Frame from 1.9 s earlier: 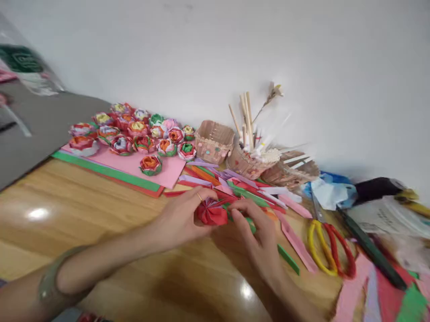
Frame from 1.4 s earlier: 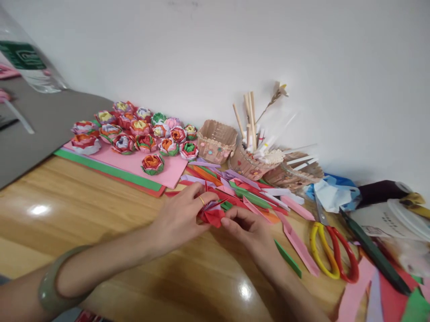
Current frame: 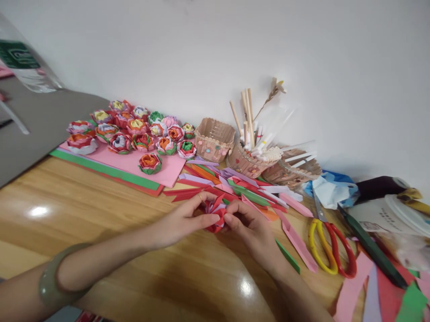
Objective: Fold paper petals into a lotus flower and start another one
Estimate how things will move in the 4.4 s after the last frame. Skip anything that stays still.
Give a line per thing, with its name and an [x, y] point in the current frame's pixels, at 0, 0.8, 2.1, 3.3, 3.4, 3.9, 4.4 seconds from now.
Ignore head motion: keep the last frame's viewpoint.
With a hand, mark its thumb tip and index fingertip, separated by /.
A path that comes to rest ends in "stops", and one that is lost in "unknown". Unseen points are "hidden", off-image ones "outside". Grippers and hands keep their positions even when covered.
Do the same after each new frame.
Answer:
red and lilac paper lotus flower: [215, 216] [215, 216] [218, 249] [211, 236] [210, 232] [209, 237] [210, 237]
left hand: [219, 215]/[220, 208] [221, 232]/[218, 205] [209, 234]/[226, 217] [220, 228]/[222, 225] [218, 226]/[221, 225] [215, 222]/[222, 226] [218, 225]/[212, 222]
right hand: [223, 213]/[224, 222] [234, 207]/[234, 209] [221, 229]/[209, 219] [217, 215]/[209, 210] [216, 215]/[209, 210] [218, 218]/[207, 212] [217, 217]/[215, 223]

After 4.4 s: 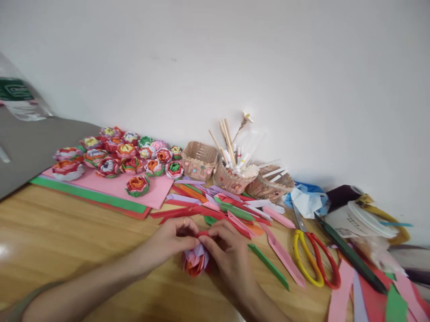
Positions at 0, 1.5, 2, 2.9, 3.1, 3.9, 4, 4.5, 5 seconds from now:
red and lilac paper lotus flower: [196, 257] [194, 255] [197, 232] [194, 232] [196, 233] [203, 249] [203, 250] [195, 256] [188, 267]
left hand: [204, 243]/[198, 240] [195, 235]/[197, 232] [205, 253]/[206, 223] [206, 251]/[203, 218] [204, 240]/[204, 221] [202, 227]/[207, 240] [204, 231]/[207, 239] [202, 234]/[199, 240] [196, 246]/[195, 242]
right hand: [203, 235]/[202, 242] [206, 240]/[200, 239] [219, 235]/[211, 234] [201, 233]/[207, 242] [201, 234]/[210, 247] [207, 228]/[205, 227] [204, 228]/[204, 228] [202, 233]/[210, 238] [192, 245]/[199, 243]

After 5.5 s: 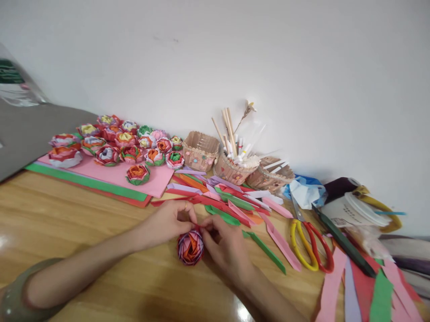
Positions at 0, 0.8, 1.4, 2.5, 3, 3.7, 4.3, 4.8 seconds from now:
red and lilac paper lotus flower: [191, 247] [196, 214] [194, 217] [202, 232] [198, 239] [190, 255] [188, 242] [188, 244]
left hand: [197, 227]/[195, 225] [203, 222]/[206, 200] [205, 230]/[203, 203] [200, 205]/[211, 219] [206, 229]/[209, 227] [200, 232]/[195, 229] [198, 222]/[194, 221] [195, 227]/[192, 225]
right hand: [203, 229]/[198, 232] [211, 214]/[210, 226] [207, 218]/[210, 234] [211, 211]/[207, 209] [204, 220]/[205, 226] [195, 228]/[197, 229] [198, 227]/[197, 232] [200, 229]/[199, 241]

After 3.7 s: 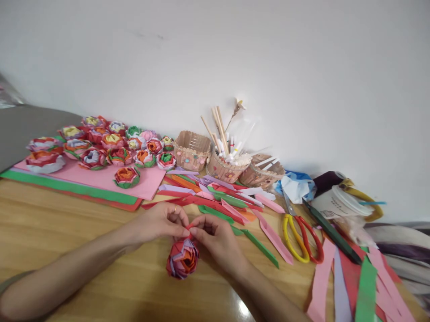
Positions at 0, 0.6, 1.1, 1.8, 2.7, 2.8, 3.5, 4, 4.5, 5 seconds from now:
red and lilac paper lotus flower: [183, 257] [181, 243] [181, 246] [185, 211] [184, 218] [184, 217] [191, 235] [200, 233] [204, 225] [202, 229]
left hand: [192, 232]/[188, 229] [190, 222]/[187, 221] [188, 228]/[185, 226] [194, 222]/[196, 199] [199, 234]/[193, 208] [199, 230]/[193, 208] [182, 197]/[211, 215] [186, 207]/[202, 208] [204, 236]/[206, 207] [185, 204]/[203, 198]
right hand: [188, 228]/[190, 229] [190, 228]/[189, 233] [194, 230]/[192, 241] [208, 219]/[203, 219] [193, 223]/[200, 234] [193, 221]/[200, 233] [169, 263]/[188, 203] [200, 222]/[196, 227] [184, 247]/[202, 208] [196, 252]/[202, 208]

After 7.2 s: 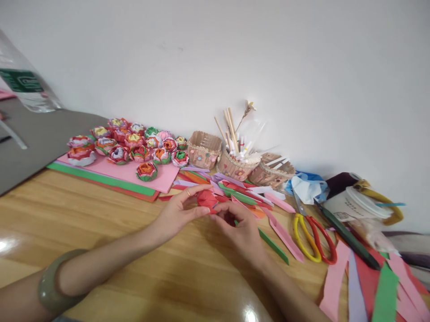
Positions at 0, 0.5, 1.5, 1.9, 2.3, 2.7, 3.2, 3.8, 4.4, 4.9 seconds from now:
left hand: [210, 207]/[211, 188] [211, 206]/[212, 193] [210, 207]/[210, 193] [211, 211]/[210, 196] [211, 211]/[209, 198] [213, 220]/[211, 201] [214, 221]/[211, 202] [213, 219]/[208, 201] [208, 202]/[205, 193] [208, 202]/[207, 191]
right hand: [211, 213]/[209, 215] [215, 216]/[208, 216] [214, 210]/[209, 218] [208, 213]/[209, 219] [210, 215]/[210, 224] [204, 222]/[211, 227] [202, 225]/[212, 229] [202, 222]/[211, 227] [216, 206]/[211, 202] [215, 212]/[213, 208]

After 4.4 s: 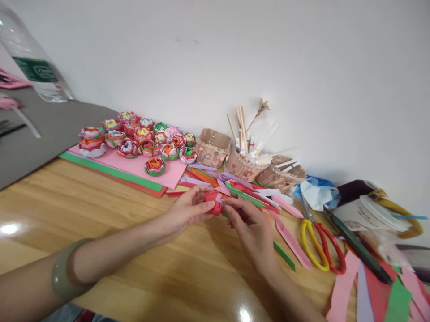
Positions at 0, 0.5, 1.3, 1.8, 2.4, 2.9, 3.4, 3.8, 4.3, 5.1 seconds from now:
left hand: [217, 202]/[213, 192] [217, 202]/[215, 190] [221, 212]/[216, 196] [213, 196]/[214, 191] [218, 211]/[218, 188] [222, 214]/[222, 188] [223, 216]/[225, 192] [223, 213]/[220, 191] [223, 212]/[218, 190] [222, 217]/[221, 192]
right hand: [225, 206]/[219, 202] [224, 212]/[222, 209] [229, 211]/[224, 213] [232, 214]/[224, 209] [229, 211]/[224, 211] [222, 212]/[220, 215] [229, 213]/[221, 216] [230, 210]/[219, 212] [228, 209]/[218, 210] [225, 210]/[222, 217]

